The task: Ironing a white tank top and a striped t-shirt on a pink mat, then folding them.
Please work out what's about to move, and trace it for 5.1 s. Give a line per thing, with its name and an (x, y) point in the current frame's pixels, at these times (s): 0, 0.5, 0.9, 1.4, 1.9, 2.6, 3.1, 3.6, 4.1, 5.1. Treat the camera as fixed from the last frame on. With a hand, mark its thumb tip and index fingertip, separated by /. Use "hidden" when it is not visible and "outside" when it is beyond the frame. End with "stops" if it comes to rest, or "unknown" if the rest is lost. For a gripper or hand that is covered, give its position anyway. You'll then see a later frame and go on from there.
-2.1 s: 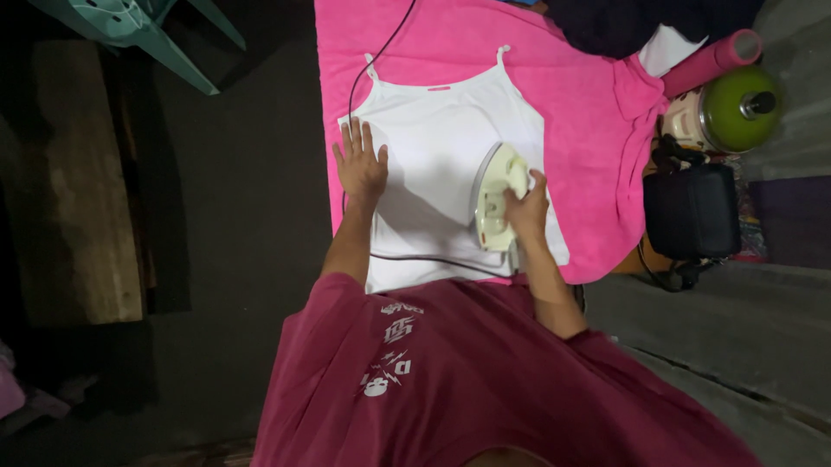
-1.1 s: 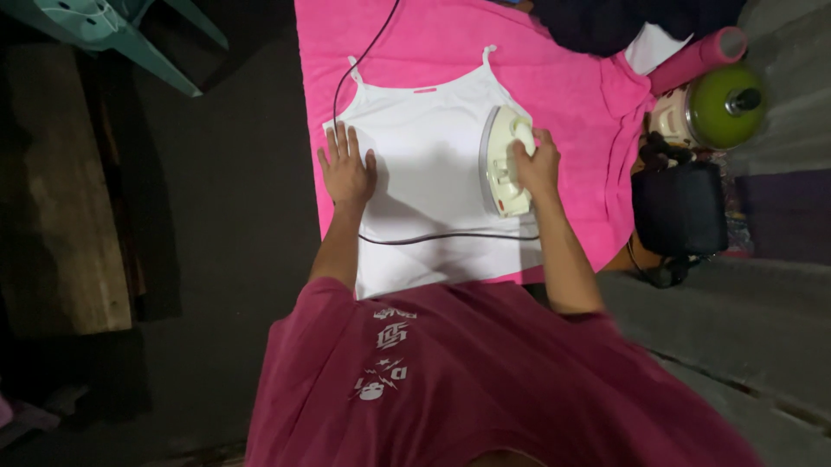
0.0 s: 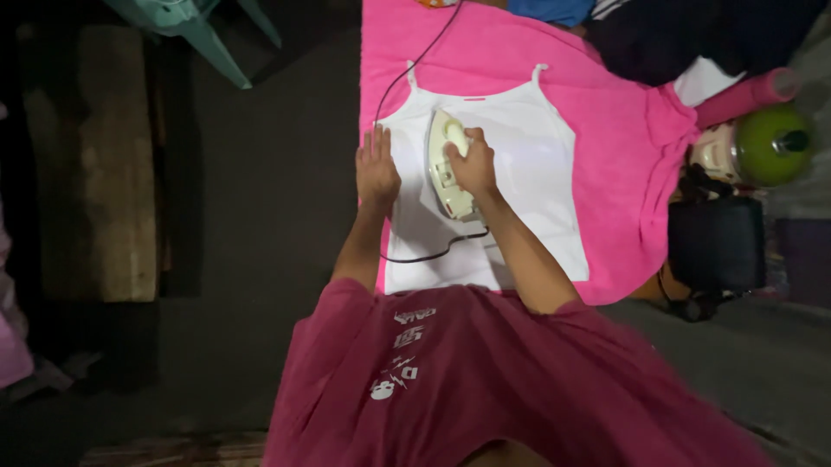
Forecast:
cream clothes iron: (448, 165) (412, 185) (408, 167) (412, 217) (438, 231) (535, 234) (564, 249) (551, 231) (528, 194) (491, 235)
white tank top: (483, 189) (483, 189) (483, 189) (483, 189) (483, 189) (501, 182) (501, 186) (484, 182) (482, 185) (482, 175)
left hand: (389, 158)/(386, 128) (377, 190)/(363, 165) (360, 223)/(355, 224) (361, 231)/(358, 233) (390, 249)/(384, 250) (400, 251)/(393, 265) (403, 263)/(392, 264) (402, 264)/(383, 265) (392, 261)/(384, 264) (385, 253)/(382, 266)
right hand: (447, 143)/(463, 133) (409, 165)/(425, 149) (401, 146)/(419, 132) (407, 201)/(424, 186) (437, 221)/(453, 202) (544, 219)/(560, 213) (580, 240)/(598, 239) (566, 221)/(583, 214) (540, 179)/(556, 170) (492, 227)/(510, 211)

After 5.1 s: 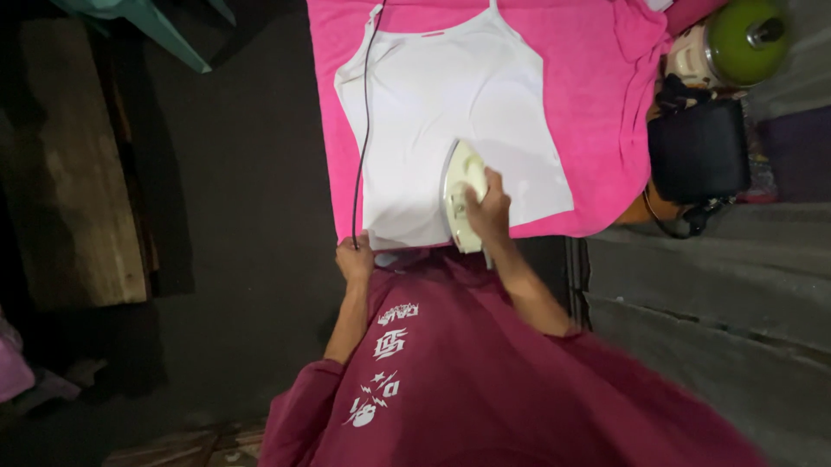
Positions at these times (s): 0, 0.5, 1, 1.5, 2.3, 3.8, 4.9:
cream clothes iron: (465, 196) (397, 204) (436, 206) (681, 75) (717, 15) (628, 90) (628, 90)
white tank top: (449, 135) (454, 134) (459, 135) (459, 135) (459, 135) (419, 159) (489, 105)
left hand: (363, 231)/(363, 244) (355, 227)/(360, 232) (357, 196)/(353, 191) (577, 11)/outside outside (539, 235)/(534, 224) (462, 206)/(453, 176)
right hand: (464, 188)/(482, 168) (399, 192)/(411, 170) (439, 198)/(454, 170) (648, 103)/(672, 73) (630, 86)/(657, 61) (487, 79)/(487, 81) unknown

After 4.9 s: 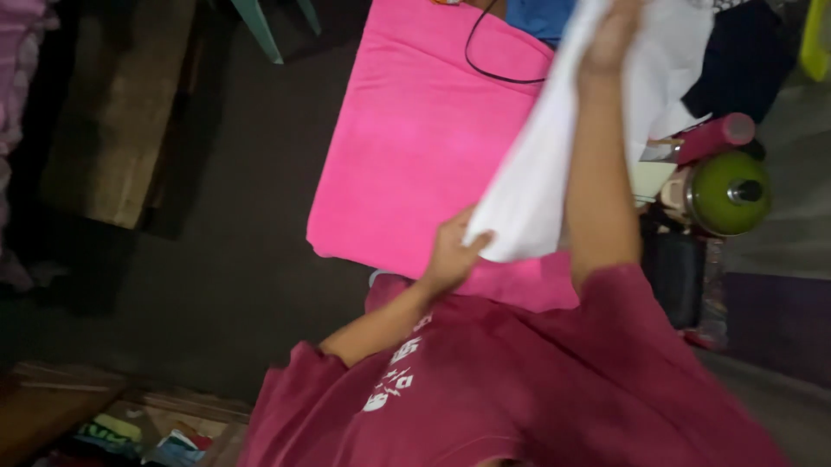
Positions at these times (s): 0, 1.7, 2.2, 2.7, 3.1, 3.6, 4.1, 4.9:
white tank top: (552, 149) (548, 165) (587, 49) (496, 159) (487, 173) (478, 170) (471, 169) (428, 178)
left hand: (491, 232)/(492, 203) (391, 105)/(396, 101) outside (381, 202)/(382, 199) (376, 233)/(365, 221) (524, 264)/(525, 262) (554, 289)/(546, 274) (432, 257)/(424, 245)

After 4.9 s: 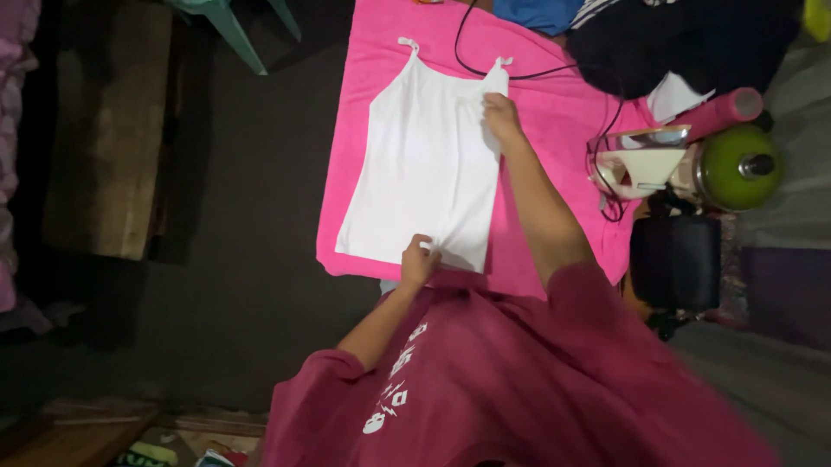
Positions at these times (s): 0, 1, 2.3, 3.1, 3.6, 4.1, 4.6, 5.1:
left hand: (439, 252)/(429, 240) (450, 237)/(446, 237) (364, 216)/(356, 211) (360, 215)/(357, 211) (359, 219)/(355, 214) stops
right hand: (486, 108)/(482, 93) (465, 115)/(459, 89) (390, 105)/(381, 71) (381, 94)/(395, 90) (384, 83)/(404, 86) (398, 51)/(408, 53) (370, 84)/(383, 82) (379, 82)/(385, 78)

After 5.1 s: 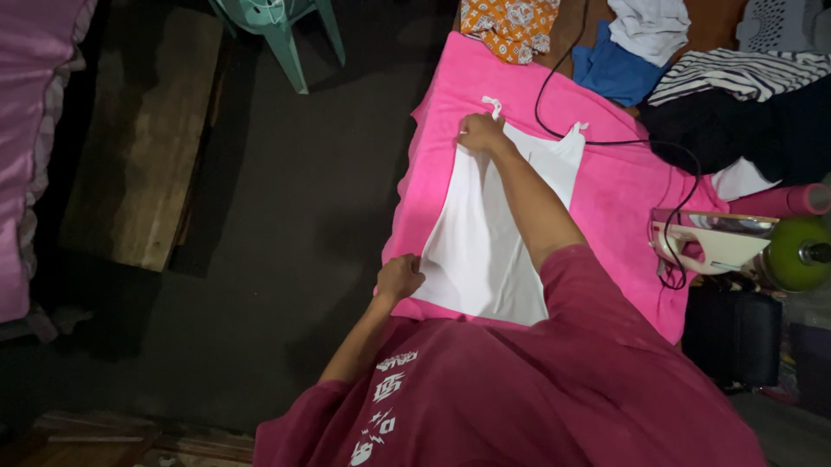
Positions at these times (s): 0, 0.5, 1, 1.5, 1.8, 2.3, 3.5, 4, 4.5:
white tank top: (490, 227) (489, 230) (499, 227) (533, 242) (529, 242) (522, 240) (517, 248) (527, 258) (517, 289)
left hand: (419, 275)/(416, 271) (418, 279)/(414, 270) (426, 289)/(419, 286) (504, 327)/(510, 312) (516, 330)/(518, 320) (527, 334)/(522, 313) (468, 321)/(455, 321) (471, 333)/(459, 307) (463, 367)/(467, 363)
right hand: (456, 142)/(460, 137) (483, 118)/(469, 108) (469, 147)/(465, 137) (540, 162)/(540, 152) (551, 167)/(548, 161) (550, 177)/(544, 169) (526, 323)/(538, 322) (547, 343)/(555, 336) (541, 384)/(536, 381)

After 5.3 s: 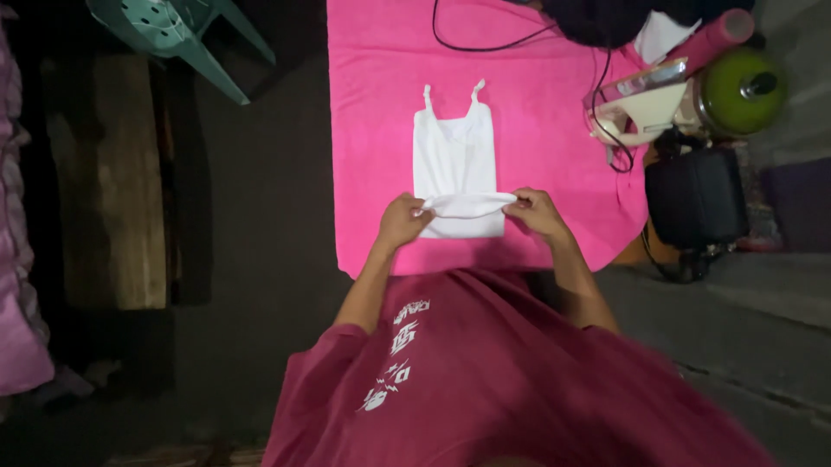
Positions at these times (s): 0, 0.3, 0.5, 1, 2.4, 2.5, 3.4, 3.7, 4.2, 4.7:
white tank top: (456, 174) (452, 174) (450, 177) (455, 175) (461, 196) (462, 193) (465, 173) (463, 147) (453, 141) (445, 144)
left hand: (432, 214)/(426, 213) (427, 225)/(435, 216) (429, 236)/(437, 235) (439, 252)/(441, 229) (448, 285)/(445, 273) (455, 280)/(452, 266) (445, 223)/(446, 233) (433, 129)/(438, 139) (425, 157)/(405, 157) (416, 180)/(414, 182)
right hand: (505, 210)/(504, 204) (520, 215)/(508, 202) (510, 233)/(497, 216) (515, 250)/(515, 242) (483, 274)/(490, 255) (481, 274)/(486, 261) (514, 214)/(506, 212) (505, 129)/(499, 130) (493, 161)/(506, 154) (483, 181)/(486, 184)

